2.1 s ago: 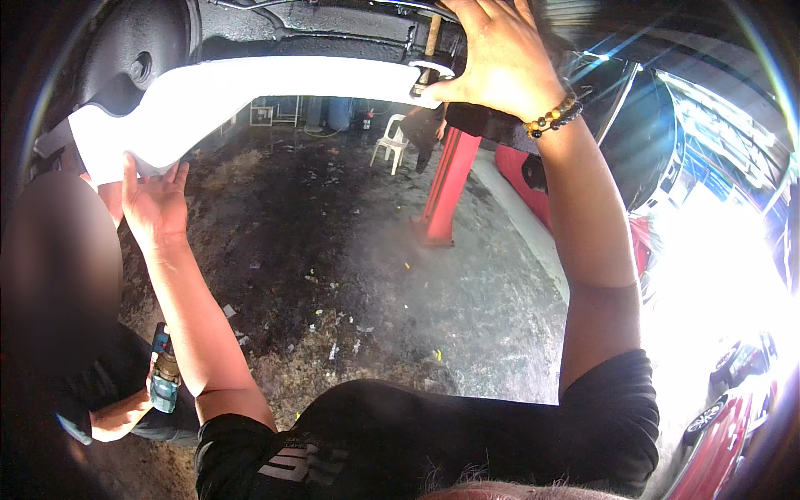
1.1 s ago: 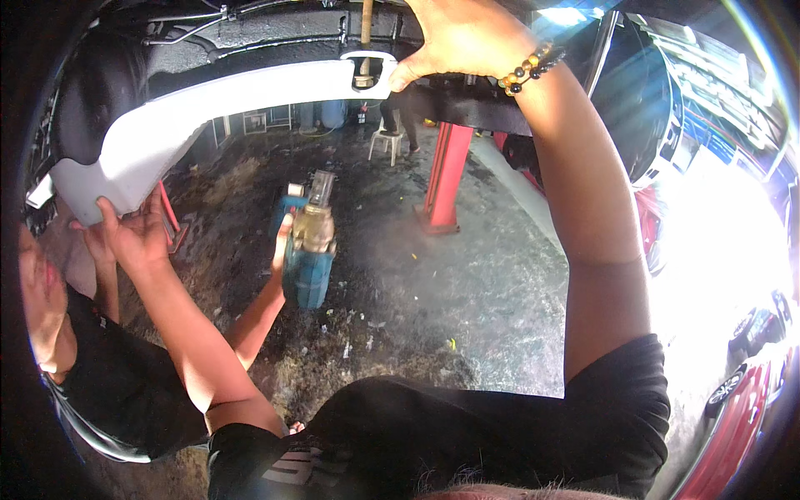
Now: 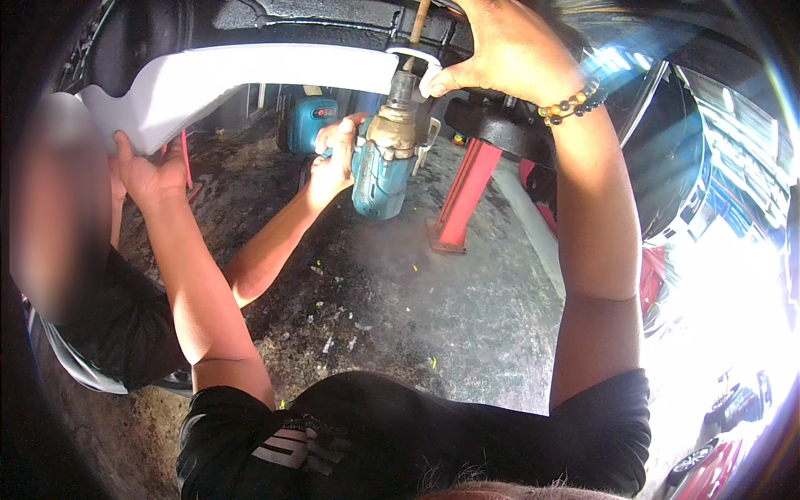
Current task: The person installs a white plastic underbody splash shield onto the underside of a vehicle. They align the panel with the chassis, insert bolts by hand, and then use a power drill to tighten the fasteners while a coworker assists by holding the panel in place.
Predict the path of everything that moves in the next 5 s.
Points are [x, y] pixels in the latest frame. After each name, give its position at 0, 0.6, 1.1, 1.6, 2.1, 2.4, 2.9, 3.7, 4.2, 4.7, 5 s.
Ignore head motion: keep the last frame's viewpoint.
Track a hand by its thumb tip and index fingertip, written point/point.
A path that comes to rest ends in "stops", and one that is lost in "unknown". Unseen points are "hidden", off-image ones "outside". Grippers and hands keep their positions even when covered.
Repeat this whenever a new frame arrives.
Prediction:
white underbody splash shield: [222, 71] [222, 71] [220, 71] [221, 71] [229, 70] [228, 71] [230, 74] [219, 80] [202, 85] [211, 78] [211, 78]
left hand: [120, 130]/[136, 121] [121, 130]/[136, 121] [120, 133]/[136, 121] [120, 135]/[137, 120] [122, 137]/[139, 119] [123, 137]/[141, 118] [125, 140]/[143, 119] [112, 149]/[133, 122] [108, 161]/[121, 141] [107, 148]/[115, 118] [107, 146]/[116, 117]
right hand: [441, 84]/outside [442, 85]/outside [443, 81]/outside [443, 74]/outside outside/[491, 6] outside/[477, 3] [560, 248]/[532, 221] [382, 91]/[354, 78] [340, 102]/[309, 83] [378, 76]/[344, 47] [386, 76]/[352, 44]

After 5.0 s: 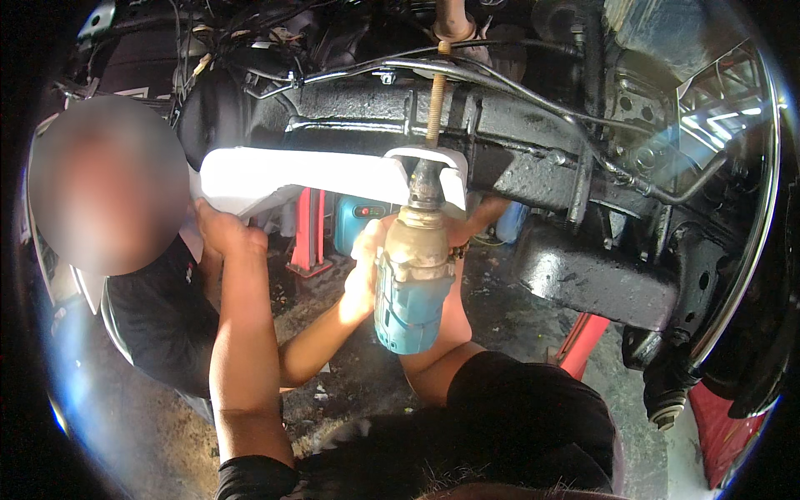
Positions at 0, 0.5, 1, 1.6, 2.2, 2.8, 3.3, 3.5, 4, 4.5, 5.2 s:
white underbody splash shield: [288, 170] [293, 167] [294, 166] [296, 167] [294, 165] [299, 164] [295, 165] [298, 164] [300, 165] [310, 162] [367, 170]
left hand: [199, 199]/[214, 178] [197, 200]/[211, 177] [199, 197]/[214, 172] [203, 197]/[213, 170] [199, 198]/[210, 174] [200, 197]/[211, 173] [199, 199]/[213, 176] [198, 198]/[212, 175] [199, 201]/[213, 180] [220, 246]/[225, 233] [286, 472]/[296, 452]
right hand: [471, 187]/[432, 149] [476, 192]/[435, 151] [477, 201]/[434, 155] [482, 199]/[437, 148] [502, 188]/[453, 131] [512, 191]/[462, 129] [523, 188]/[424, 151] [521, 191]/[430, 141] [521, 186]/[444, 136] [507, 197]/[472, 174] [433, 477]/[441, 482]

